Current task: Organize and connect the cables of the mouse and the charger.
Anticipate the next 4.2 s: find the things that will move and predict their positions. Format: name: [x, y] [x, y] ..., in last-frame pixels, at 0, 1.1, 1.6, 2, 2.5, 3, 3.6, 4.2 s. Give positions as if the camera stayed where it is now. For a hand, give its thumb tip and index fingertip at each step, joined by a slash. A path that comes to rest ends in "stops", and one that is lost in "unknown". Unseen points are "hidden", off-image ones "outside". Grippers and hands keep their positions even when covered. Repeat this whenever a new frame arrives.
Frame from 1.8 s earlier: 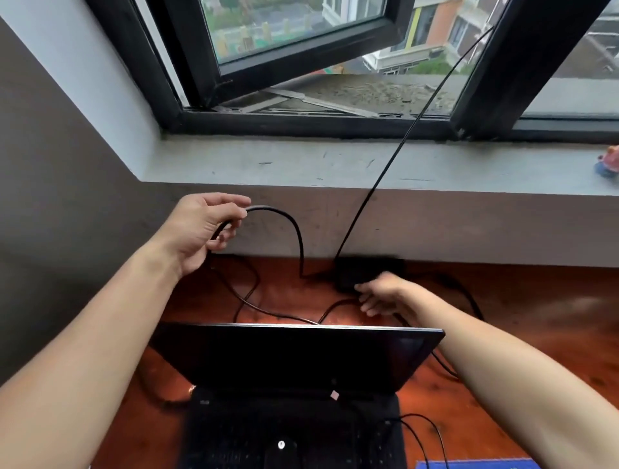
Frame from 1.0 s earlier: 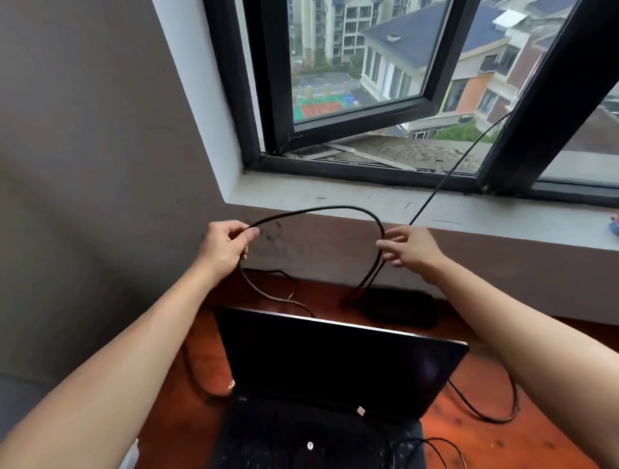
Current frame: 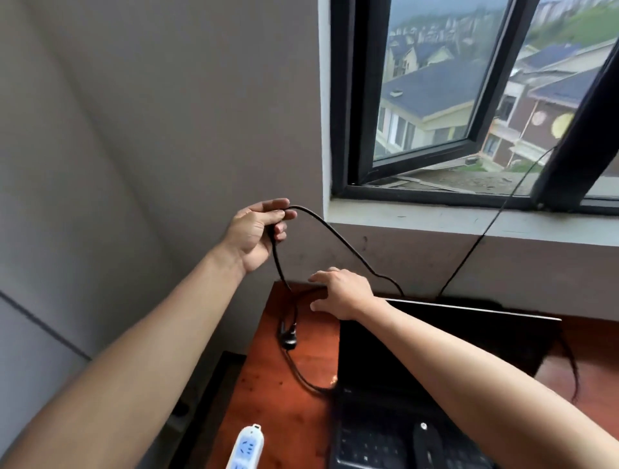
black charger power cord with plug: [300, 209] [252, 327] [244, 312] [231, 326] [232, 334] [236, 328] [238, 338] [238, 338]
left hand: [283, 217]/[287, 207] [212, 360]/[209, 352] outside outside outside outside outside outside
right hand: [310, 306]/[308, 277] [266, 406]/[272, 413] [246, 430]/[243, 420] [239, 441]/[237, 433] [241, 449]/[243, 436] [240, 446]/[242, 437] [252, 452]/[243, 432] outside

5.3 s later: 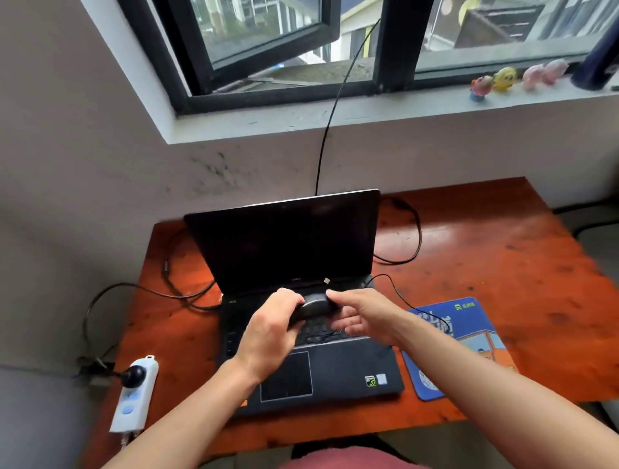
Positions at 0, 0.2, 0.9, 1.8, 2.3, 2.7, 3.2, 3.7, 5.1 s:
black wired mouse: [313, 307] [315, 322] [540, 269] [456, 344] stops
thin black mouse USB cable: [382, 278] [382, 278] [327, 241] [365, 311] [365, 311] [383, 295] [383, 239] [397, 171] [420, 180]
blue cartoon mouse pad: [459, 343] [459, 343] [459, 343] [444, 348] [449, 350] stops
left hand: [299, 322]/[302, 306] [288, 337]/[300, 321] [310, 253]/[307, 272] [413, 353]/[409, 345] [406, 343]/[412, 338] [402, 296]/[405, 298] [386, 224]/[395, 224] [403, 145]/[406, 130] [387, 162]/[376, 176]
right hand: [325, 291]/[324, 306] [327, 309]/[327, 314] [563, 274]/[555, 273] [491, 329]/[497, 325] [500, 340]/[503, 328] [407, 289]/[399, 283] [431, 223]/[428, 215] [393, 247]/[384, 222] [453, 208]/[458, 214]

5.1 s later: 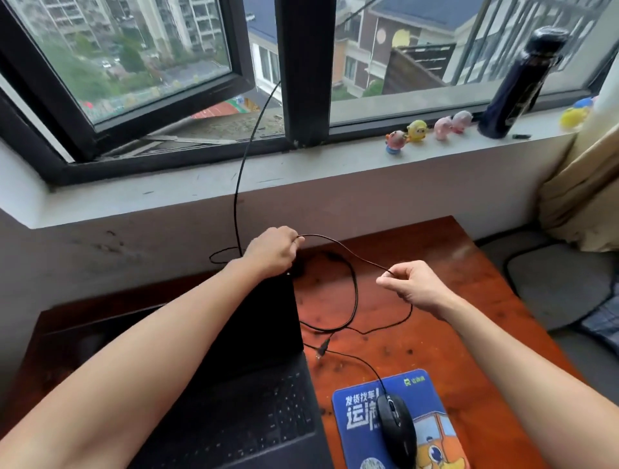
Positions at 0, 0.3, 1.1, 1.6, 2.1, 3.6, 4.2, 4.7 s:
thin black mouse USB cable: [343, 247] [360, 258] [362, 271] [354, 282] [336, 330] [390, 323] stops
left hand: [301, 237]/[292, 252] [285, 228]/[280, 243] [346, 344]/[351, 344] [328, 328]/[337, 324] [307, 351]/[301, 342] [303, 416]/[283, 392] stops
right hand: [376, 283]/[382, 289] [422, 303]/[429, 319] [392, 276]/[391, 283] [385, 295]/[385, 303] [361, 323]/[357, 308] [329, 378]/[327, 372] [329, 377]/[322, 370] [326, 373]/[315, 367]

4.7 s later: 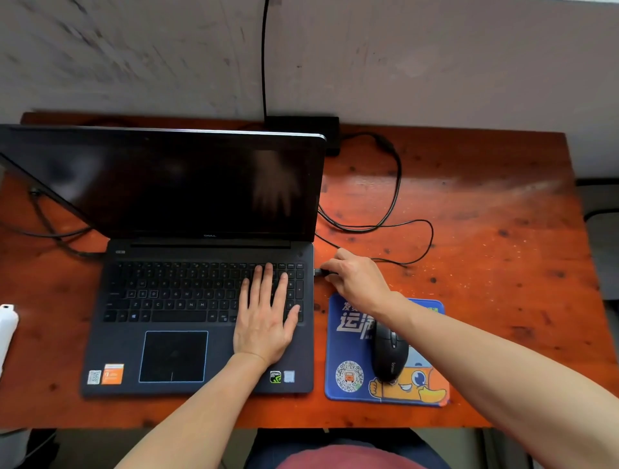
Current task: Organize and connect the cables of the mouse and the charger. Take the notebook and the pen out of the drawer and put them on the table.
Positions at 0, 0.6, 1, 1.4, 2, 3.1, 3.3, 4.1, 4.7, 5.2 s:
left hand: [292, 306]/[278, 276] [275, 310]/[271, 289] outside outside outside unknown
right hand: [329, 273]/[319, 264] [321, 272]/[313, 260] [202, 421]/[201, 410] outside outside unknown

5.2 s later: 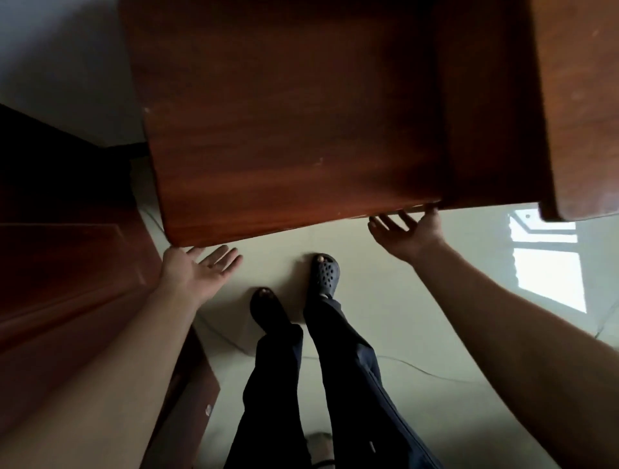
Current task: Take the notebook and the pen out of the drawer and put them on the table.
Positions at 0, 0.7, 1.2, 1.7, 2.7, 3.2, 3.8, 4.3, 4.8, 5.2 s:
wooden drawer: [305, 227] [312, 250] [316, 260] [310, 260] [310, 269] [310, 269] [310, 269] [310, 269] [310, 269] [325, 275]
gray ring-bound notebook: hidden [269, 254] [269, 254] [269, 254] [269, 254] [280, 261] [399, 314] [330, 161] [341, 183] [340, 182]
white and black pen: hidden [371, 233] [371, 233] [371, 233] [326, 240] hidden hidden hidden hidden [416, 270]
left hand: [194, 244]/[211, 243] [214, 266]/[227, 260] [218, 285]/[231, 277] [221, 285]/[236, 284] [236, 295]/[247, 296] [237, 295]/[251, 295] [257, 293]/[270, 304] [254, 292]/[266, 302] [255, 289]/[265, 299] [256, 292]/[268, 298]
right hand: [419, 196]/[389, 206] [406, 238]/[387, 239] [409, 262]/[397, 259] [401, 246]/[395, 236] [329, 236]/[327, 240] [296, 253]/[300, 253] [421, 359]/[404, 341] [342, 197]/[350, 208] [371, 231]/[363, 267] [398, 270]/[392, 296]

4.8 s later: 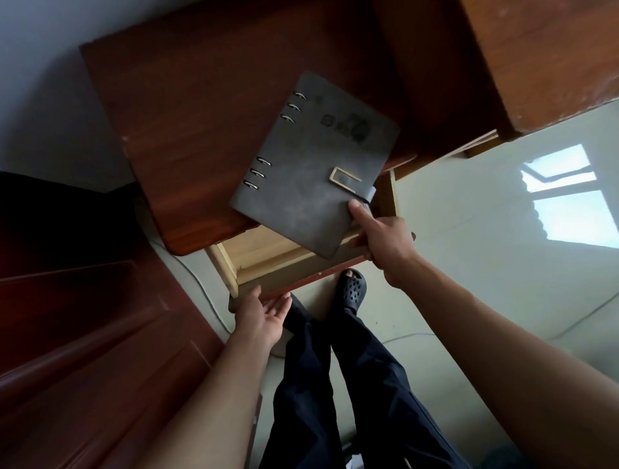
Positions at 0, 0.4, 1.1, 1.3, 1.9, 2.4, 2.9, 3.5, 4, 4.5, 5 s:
wooden drawer: [305, 253] [319, 251] [304, 219] [294, 213] hidden hidden hidden hidden hidden hidden hidden
gray ring-bound notebook: [315, 162] [315, 163] [315, 163] [315, 163] [331, 200] [561, 212] outside outside outside outside outside
white and black pen: hidden [402, 226] [398, 193] [392, 194] [439, 216] outside outside outside outside outside outside
left hand: [263, 284]/[276, 293] [264, 286]/[277, 290] [255, 235]/[252, 230] [258, 234]/[251, 227] [241, 205]/[218, 194] outside outside outside outside outside outside
right hand: [353, 200]/[355, 236] [392, 233]/[392, 260] [367, 204]/[364, 203] [373, 188]/[361, 192] [384, 222]/[386, 223] outside outside outside outside outside outside

